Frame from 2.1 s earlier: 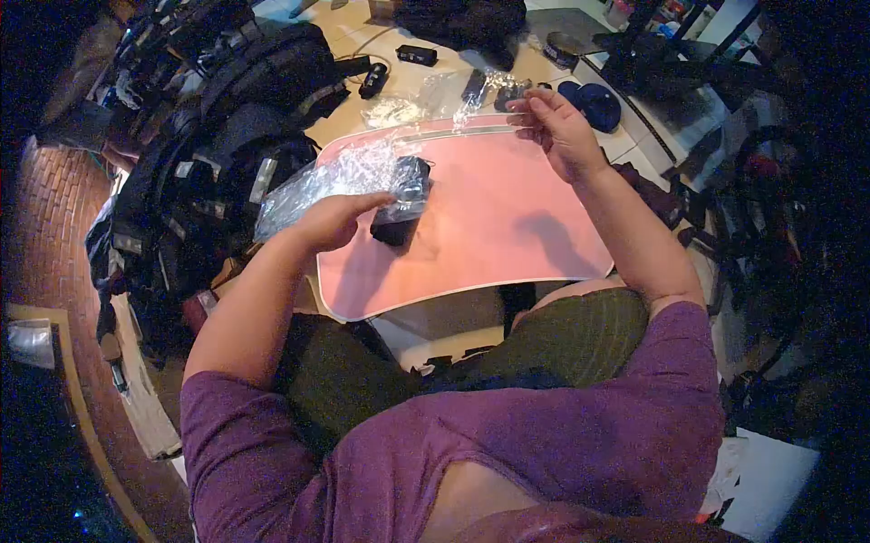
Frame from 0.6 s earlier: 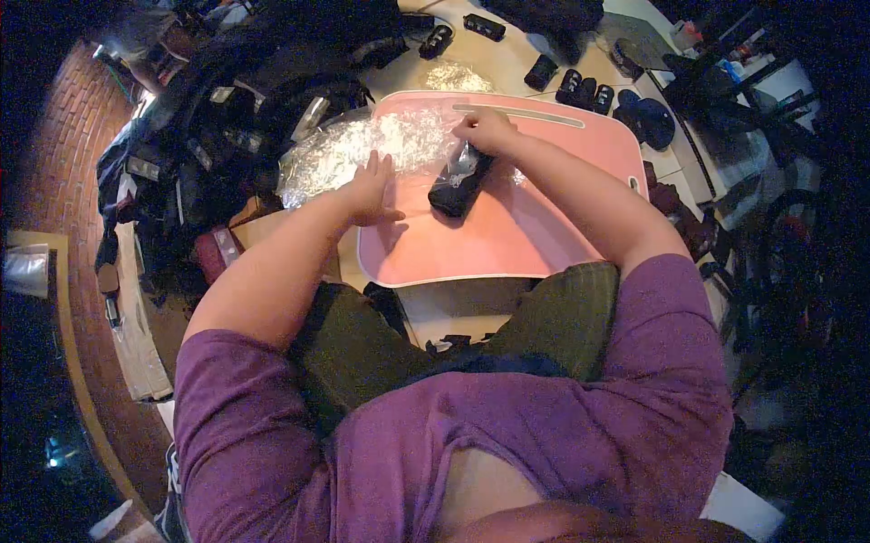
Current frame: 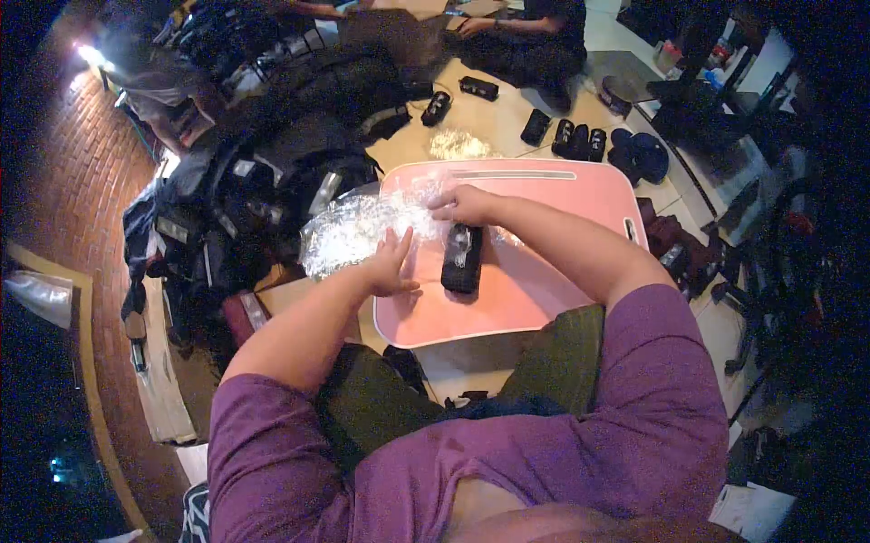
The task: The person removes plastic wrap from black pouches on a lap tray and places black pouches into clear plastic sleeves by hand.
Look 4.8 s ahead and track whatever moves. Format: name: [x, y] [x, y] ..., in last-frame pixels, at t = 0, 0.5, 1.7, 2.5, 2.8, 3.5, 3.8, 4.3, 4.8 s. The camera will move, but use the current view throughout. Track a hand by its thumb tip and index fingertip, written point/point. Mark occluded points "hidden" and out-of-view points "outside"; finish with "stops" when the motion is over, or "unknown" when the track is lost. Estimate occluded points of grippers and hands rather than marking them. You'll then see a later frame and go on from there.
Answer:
black pouch with white print: [462, 258] [462, 258] [462, 258] [462, 258] [462, 258] [462, 258] [462, 258] [462, 258] [502, 243]
stack of clear plastic sleeves: [370, 228] [367, 219] [374, 227] [398, 243] [394, 248] [385, 225] [406, 223] [369, 210] [413, 184]
clear plastic sleeve: [500, 236] [500, 236] [500, 236] [565, 221] [560, 228] [569, 220] [553, 232] [553, 233] [521, 247]
left hand: [414, 289]/[408, 227] [414, 281]/[404, 220] [457, 252]/[458, 211] [412, 225]/[402, 217] [424, 223]/[395, 225] [420, 231]/[422, 230] [420, 229]/[412, 220] [359, 194]/[373, 177] [403, 210]/[414, 187]
right hand: [438, 219]/[434, 209] [496, 203]/[504, 174] [524, 191]/[510, 189] [623, 209]/[620, 203] [595, 212]/[596, 189] [544, 251]/[540, 238] [585, 198]/[585, 175] [544, 194]/[539, 190] [505, 251]/[493, 247]

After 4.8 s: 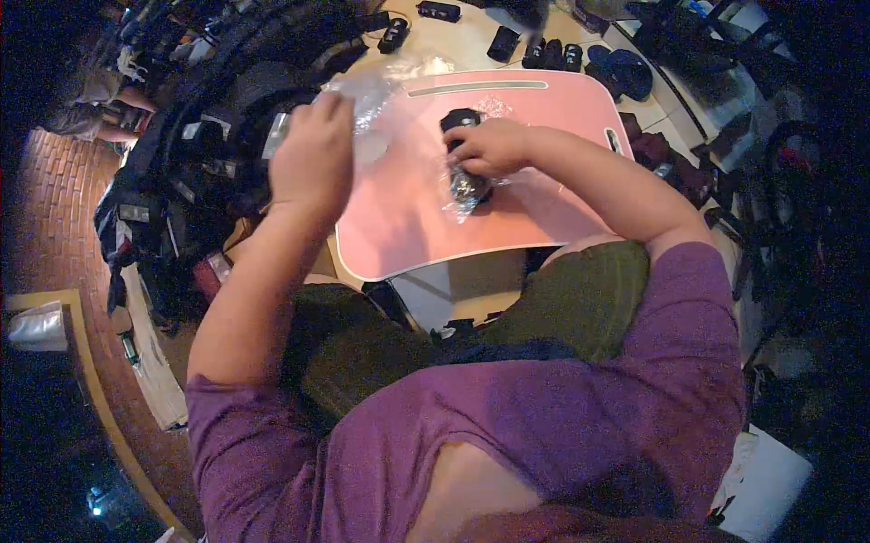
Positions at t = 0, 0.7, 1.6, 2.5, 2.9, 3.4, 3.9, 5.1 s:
black pouch with white print: [465, 157] [526, 153] [526, 153] [526, 153] [526, 153] [526, 153] [526, 153] [545, 135]
stack of clear plastic sleeves: [356, 106] [370, 118] [381, 117] stops
clear plastic sleeve: [487, 160] [569, 172] [590, 126] stops
clear plastic sleeve: hidden hidden [434, 113] [434, 113] [445, 114] [454, 133] [475, 123] [464, 130]
left hand: [335, 131]/[345, 105] [428, 170]/[419, 169] [343, 85]/[352, 84] [355, 88]/[359, 89] [334, 88]/[337, 89] [342, 97]/[332, 100] [484, 154]/[465, 113] [480, 162]/[466, 154]
right hand: [469, 166]/[455, 163] [523, 113]/[522, 117] [511, 73]/[500, 73] [513, 89]/[502, 85] [556, 54]/[533, 67] [506, 132]/[496, 121] [512, 138]/[506, 131] [542, 148]/[560, 119]

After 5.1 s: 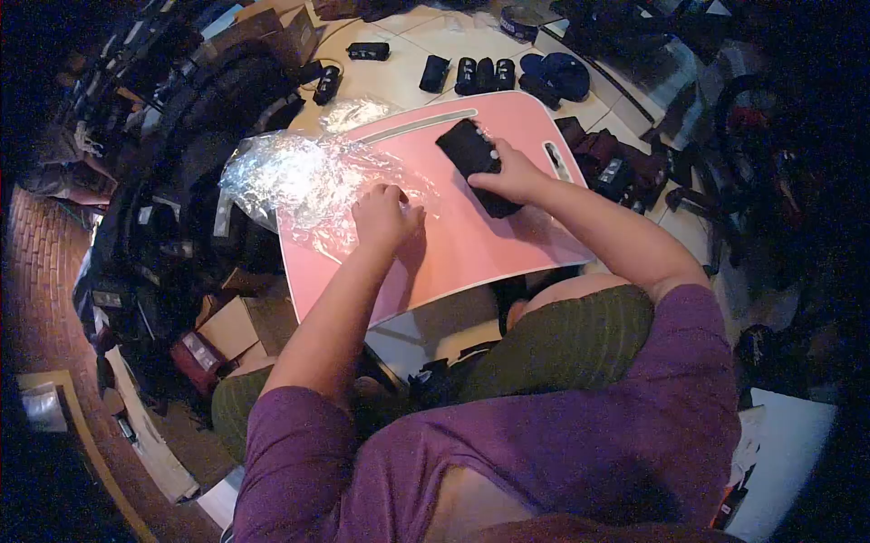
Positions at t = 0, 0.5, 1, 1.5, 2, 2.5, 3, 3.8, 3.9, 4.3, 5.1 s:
black pouch with white print: [477, 166] [515, 157] [481, 203] [484, 199] [486, 199] [482, 201] [489, 196] [481, 197] [481, 193] [481, 183] [475, 185]
clear plastic sleeve: [394, 179] [393, 165] [394, 158] [391, 159] [400, 149] [405, 135] [417, 118] [402, 134] [404, 133] [405, 124] [391, 141]
left hand: [416, 208]/[401, 202] [429, 185]/[420, 184] [435, 174]/[429, 168] [443, 171]/[440, 163] [444, 169]/[442, 161] [439, 168]/[435, 162] [405, 148]/[413, 168] [450, 164]/[449, 148] [457, 164]/[450, 147] [455, 160]/[448, 142] [454, 161]/[443, 134]
right hand: [476, 181]/[491, 145] [514, 145]/[502, 138] [474, 218]/[466, 162] [481, 218]/[490, 141] [480, 210]/[476, 160] [476, 199]/[474, 153] [483, 185]/[477, 157] [476, 194]/[481, 153] [475, 197]/[478, 155] [474, 200]/[475, 148] [470, 202]/[457, 148]

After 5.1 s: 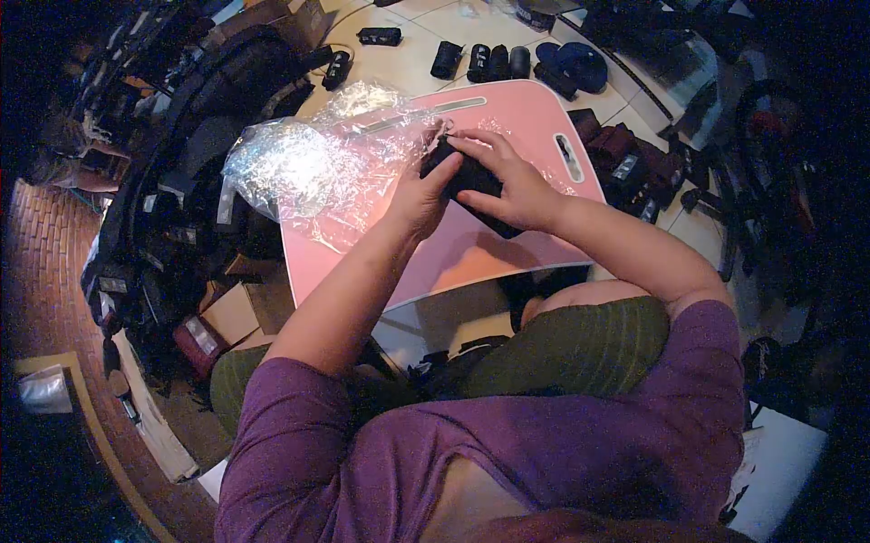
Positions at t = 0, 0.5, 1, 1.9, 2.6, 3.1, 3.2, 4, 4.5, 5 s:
clear plastic sleeve: [387, 133] [383, 136] [384, 124] [382, 124] [417, 108] [411, 140] [408, 137] [422, 115] [422, 101] [421, 106]
left hand: [453, 155]/[443, 125] [467, 161]/[435, 126] [446, 139]/[437, 127] [431, 146]/[433, 118] [437, 142]/[429, 124] [439, 162]/[436, 161] [434, 160]/[430, 159] [445, 158]/[445, 147] [440, 144]/[418, 137] [447, 156]/[423, 148]
right hand: [468, 199]/[455, 141] [469, 184]/[476, 116] [470, 184]/[472, 122] [470, 178]/[467, 136] [480, 169]/[479, 131] [478, 190]/[469, 154] [478, 194]/[467, 157] [484, 172]/[482, 123] [483, 168]/[481, 118] [481, 164]/[489, 114]

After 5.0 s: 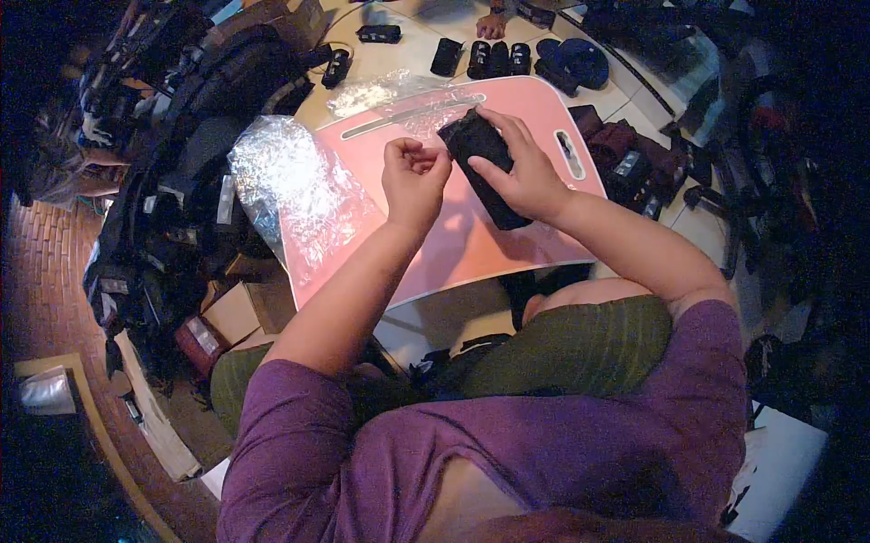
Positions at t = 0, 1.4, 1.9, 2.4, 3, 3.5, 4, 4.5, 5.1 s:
black pouch with white print: [484, 170] [448, 173] [434, 128] [432, 136] [406, 139] [425, 154] [425, 159] [427, 165] [443, 158]
clear plastic sleeve: [419, 103] [370, 108] [408, 99] [434, 142] [414, 151] [429, 163] [427, 164] [429, 171] [445, 165]
left hand: [446, 154]/[421, 145] [388, 128]/[417, 124] [448, 150]/[470, 147] [426, 142]/[463, 143] [399, 137]/[426, 145] [406, 167]/[402, 163] [443, 224]/[441, 212] [407, 194]/[419, 187] [426, 184]/[430, 172]
right hand: [479, 161]/[487, 111] [479, 236]/[461, 134] [470, 182]/[464, 116] [470, 185]/[462, 152] [512, 154]/[488, 117] [473, 202]/[455, 182] [467, 207]/[457, 195] [451, 178]/[452, 186] [457, 180]/[446, 176]

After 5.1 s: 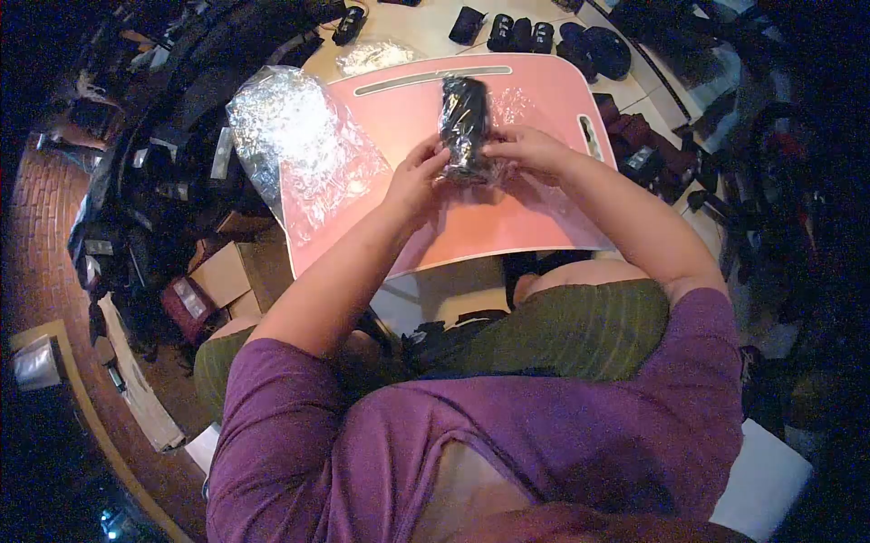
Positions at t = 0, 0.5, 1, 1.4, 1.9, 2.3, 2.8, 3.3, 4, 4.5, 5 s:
black pouch with white print: [464, 126] [497, 78] [558, 80] [555, 80] [569, 96] stops
clear plastic sleeve: [465, 133] [499, 85] [559, 83] [555, 83] [572, 100] stops
left hand: [449, 150]/[452, 139] [477, 159]/[484, 151] [506, 203]/[503, 192] outside outside unknown
right hand: [484, 151]/[470, 145] [522, 110]/[499, 85] [561, 111]/[580, 79] [566, 104]/[586, 73] outside unknown

